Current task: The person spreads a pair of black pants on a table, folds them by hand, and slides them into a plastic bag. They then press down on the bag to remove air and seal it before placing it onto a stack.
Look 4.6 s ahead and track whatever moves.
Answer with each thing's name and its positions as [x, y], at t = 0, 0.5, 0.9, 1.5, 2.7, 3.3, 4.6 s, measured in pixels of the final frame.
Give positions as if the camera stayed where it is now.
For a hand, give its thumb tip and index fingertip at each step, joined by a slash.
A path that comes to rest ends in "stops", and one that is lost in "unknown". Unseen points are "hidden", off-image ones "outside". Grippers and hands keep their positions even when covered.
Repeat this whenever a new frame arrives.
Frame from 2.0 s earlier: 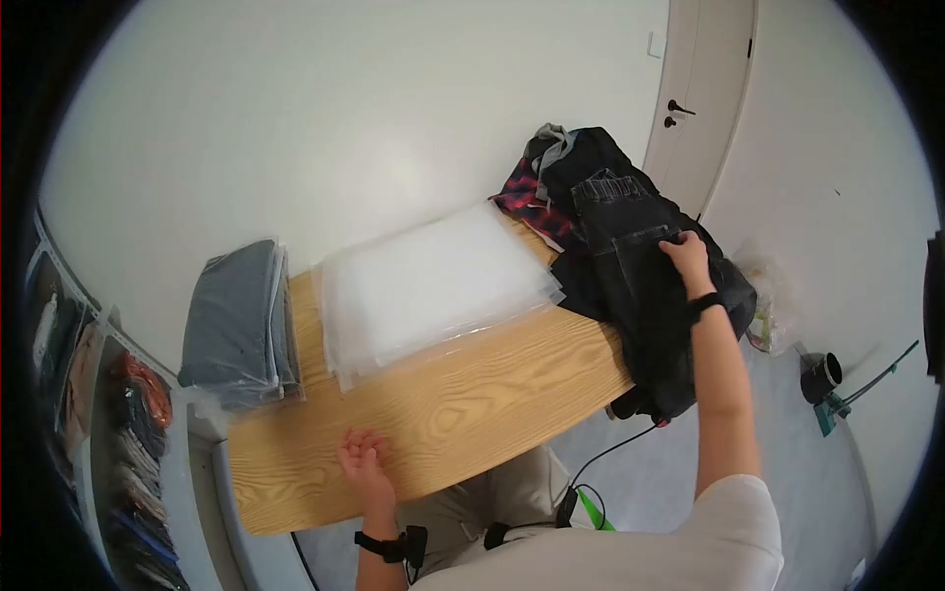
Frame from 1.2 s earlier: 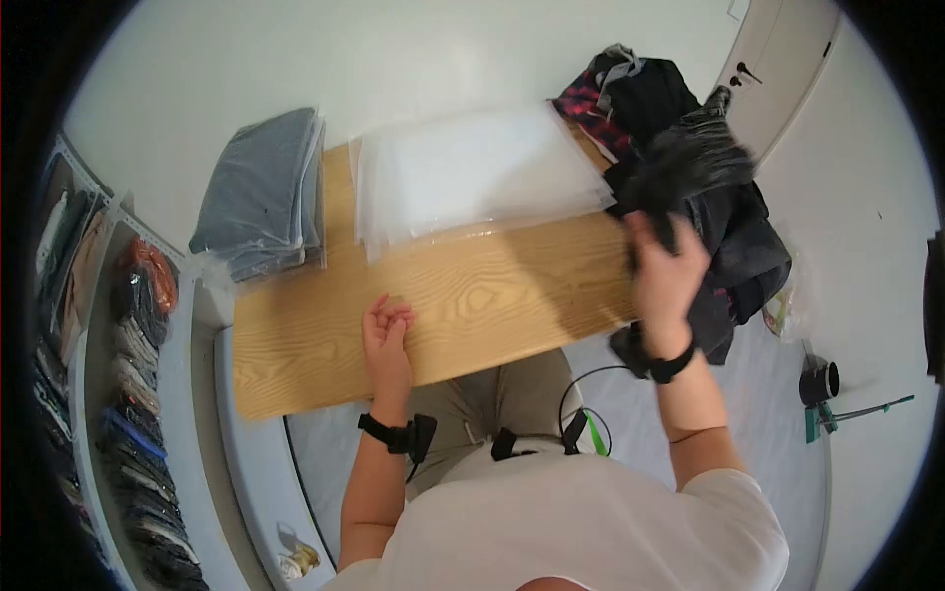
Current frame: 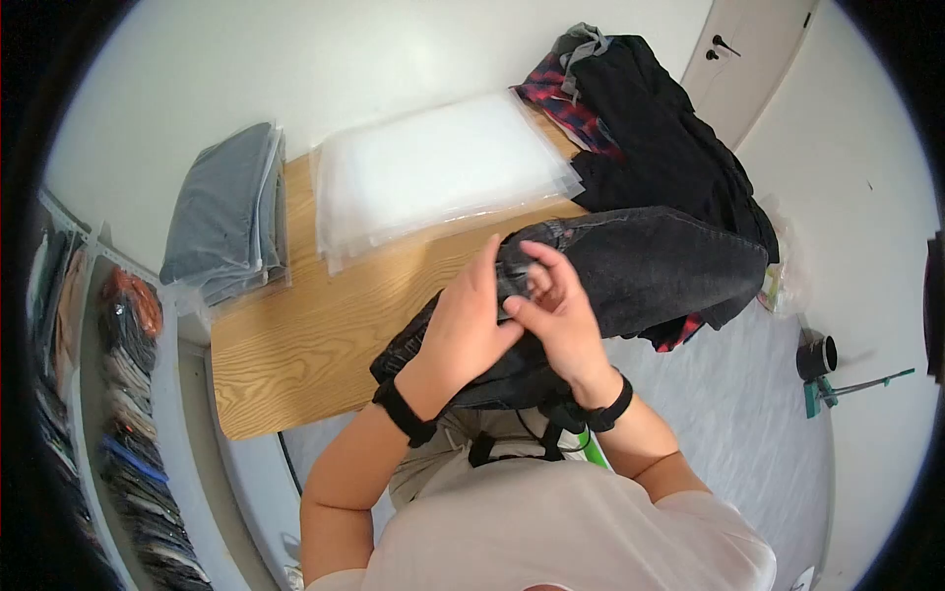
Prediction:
black denim pants: [605, 281] [486, 310] [334, 360] [374, 331] [364, 284] [371, 320] [350, 348]
left hand: [519, 314]/[494, 240] [348, 242]/[319, 214] [171, 260]/[173, 245] [180, 270]/[190, 256] [190, 328]/[192, 321] [222, 347]/[211, 343] [270, 448]/[266, 448]
right hand: [508, 307]/[521, 246] [703, 320]/[739, 295] [551, 388]/[571, 328] [584, 229]/[597, 221] [617, 86]/[628, 88] [422, 404]/[438, 397] [415, 382]/[424, 382]

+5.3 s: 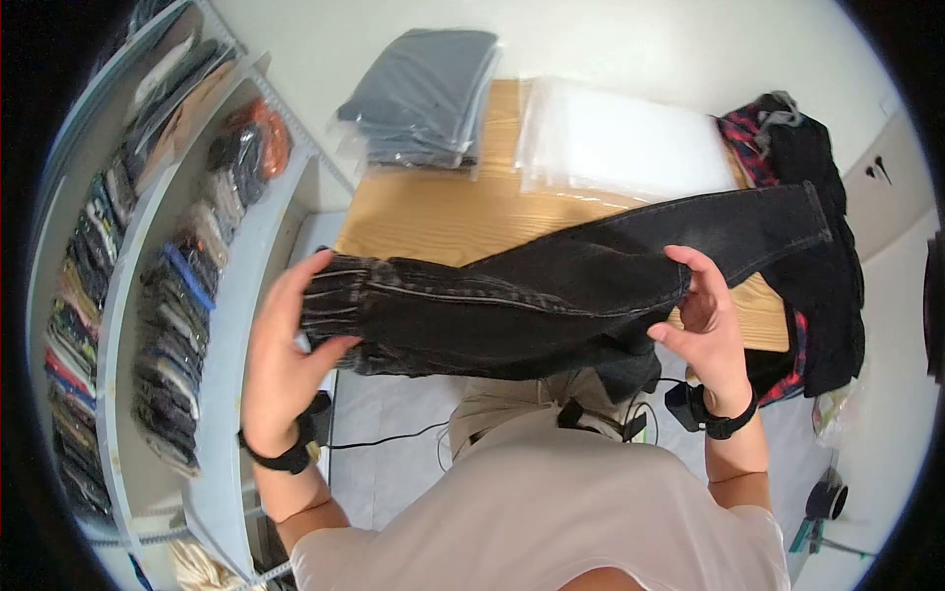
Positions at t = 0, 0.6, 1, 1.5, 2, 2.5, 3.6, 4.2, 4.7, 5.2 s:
black denim pants: [554, 295] [562, 316] [619, 249] hidden hidden [907, 445] [873, 307] [721, 256] [563, 214] [555, 207]
left hand: [338, 348]/[323, 257] [205, 190]/[186, 121] unknown
right hand: [653, 322]/[669, 250] [651, 312]/[671, 294] [666, 302]/[687, 275] unknown

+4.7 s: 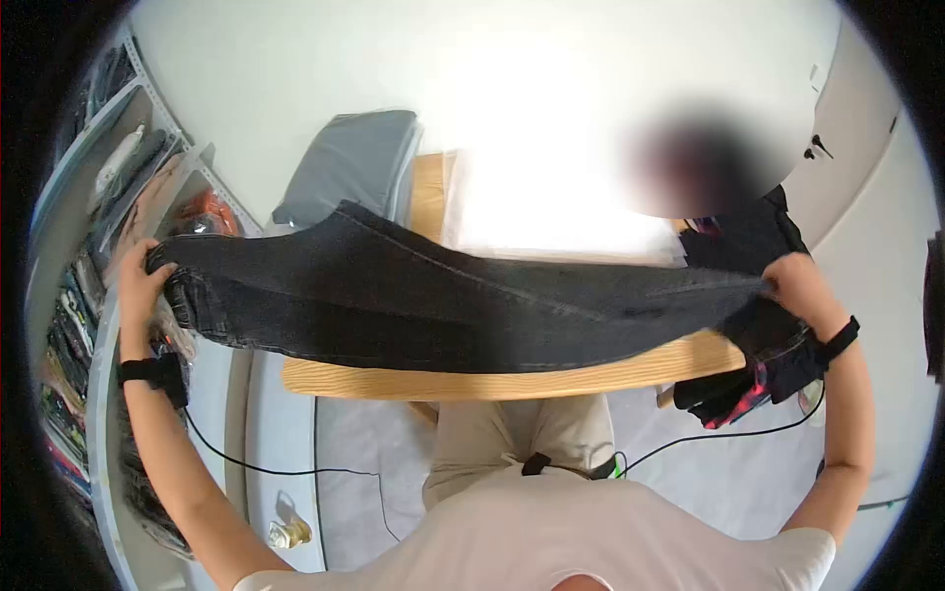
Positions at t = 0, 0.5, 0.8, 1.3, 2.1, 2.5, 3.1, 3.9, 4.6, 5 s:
black denim pants: [458, 307] [468, 287] [481, 325] [569, 330] [556, 322] [518, 327] [567, 310] [562, 316] [519, 332] [503, 333]
left hand: [164, 266]/[156, 247] [261, 336]/[250, 318] [283, 354]/[268, 341] [270, 349]/[264, 311] [347, 362]/[349, 349] [351, 356]/[352, 345] [390, 276]/[391, 246] [402, 266]/[387, 266] [342, 296]/[336, 295] [317, 330]/[316, 309]
right hand: [770, 291]/[769, 282] [788, 271]/[782, 259] [772, 320]/[764, 302] [782, 327]/[779, 307] [763, 287]/[772, 283] [776, 269]/[785, 272] [777, 265]/[784, 255] [775, 261]/[788, 266] [789, 268]/[795, 269] [708, 223]/[712, 200]

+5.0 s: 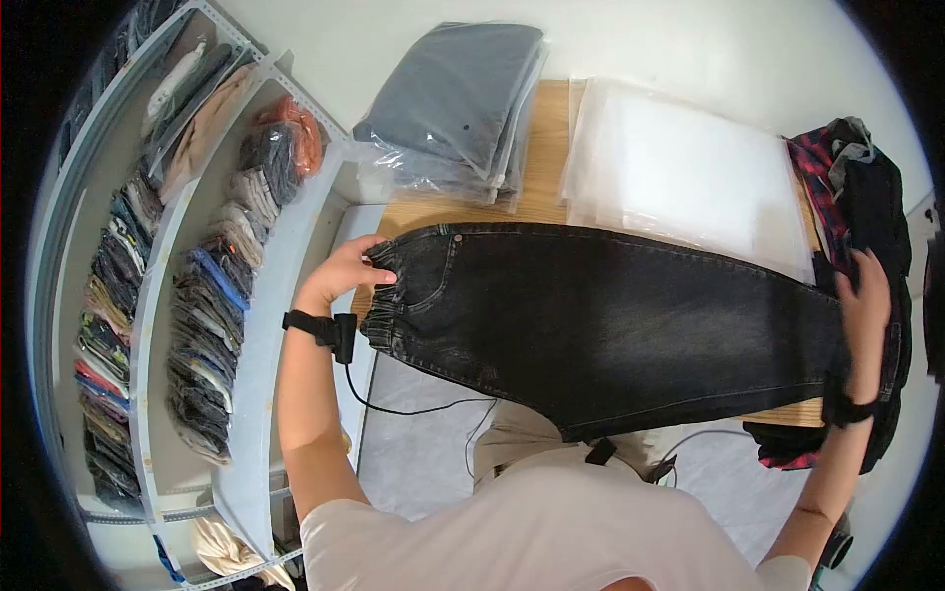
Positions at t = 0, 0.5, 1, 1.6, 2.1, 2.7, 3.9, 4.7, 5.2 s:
black denim pants: [613, 325] [580, 317] [581, 327] [588, 333] [592, 305] [587, 307] [604, 326] [612, 320] [618, 325]
left hand: [395, 281]/[397, 253] [369, 272]/[380, 256] [376, 265]/[394, 261] [398, 281]/[393, 266] [402, 242]/[397, 224] [389, 270]/[380, 258] [521, 351]/[522, 296] [485, 343]/[490, 280] [554, 410]/[577, 393]
right hand: [851, 276]/[863, 252] [614, 248]/[619, 236] [617, 268]/[628, 264] [621, 271]/[637, 251] [635, 233]/[650, 222] [591, 414]/[589, 360] [673, 342]/[675, 315] [690, 342]/[699, 310] [636, 415]/[648, 384]

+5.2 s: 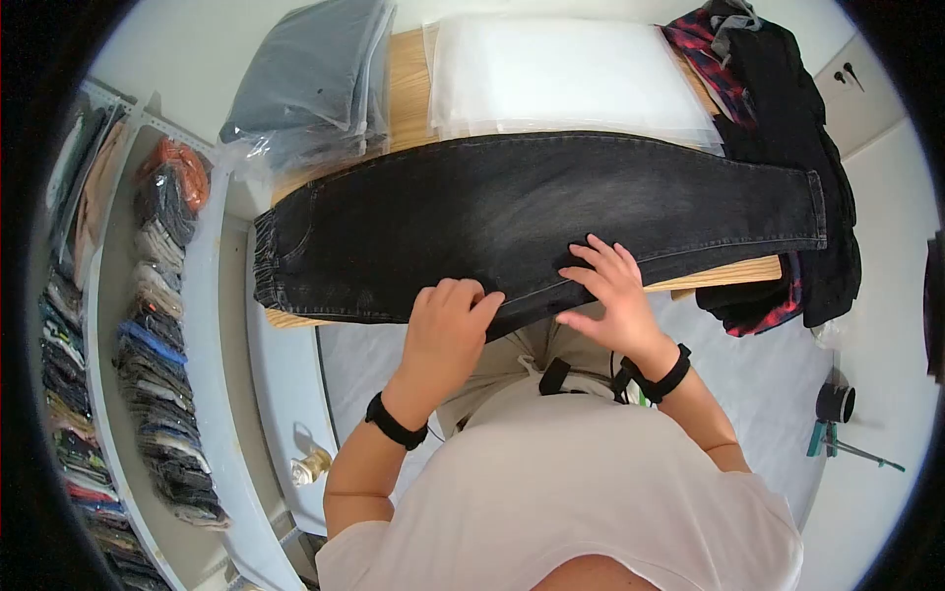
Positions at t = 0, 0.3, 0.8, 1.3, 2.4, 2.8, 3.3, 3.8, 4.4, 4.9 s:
black denim pants: [517, 222] [511, 224] [503, 233] [513, 232] [576, 225] [566, 210] [529, 221] [526, 220] [536, 214] [514, 225]
left hand: [482, 330]/[498, 304] [551, 367]/[569, 339] [546, 366]/[556, 346] [462, 351]/[469, 334] [439, 328]/[462, 309] [468, 317]/[489, 297] [476, 324]/[494, 304] [474, 324]/[495, 298] [469, 329]/[493, 299] [455, 334]/[473, 299]
right hand: [571, 309]/[570, 272] [568, 290]/[562, 272] [569, 307]/[560, 294] [571, 312]/[554, 285] [821, 198]/[809, 189] [840, 188]/[827, 180] [527, 222]/[511, 174] [553, 186]/[551, 142] [687, 230]/[708, 196] [585, 311]/[562, 264]

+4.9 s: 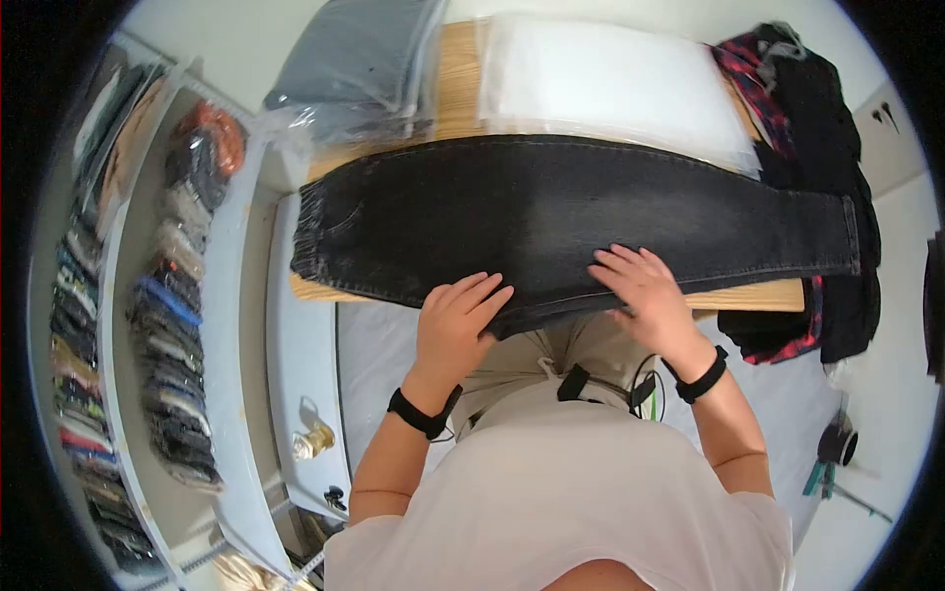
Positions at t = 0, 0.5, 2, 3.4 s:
black denim pants: [554, 225] [531, 221] [520, 213] [580, 213]
left hand: [483, 325]/[505, 293] [409, 289]/[412, 268] [346, 252]/[339, 261] unknown
right hand: [613, 318]/[597, 268] [656, 293]/[645, 267] [632, 251]/[646, 241] [672, 286]/[684, 272]

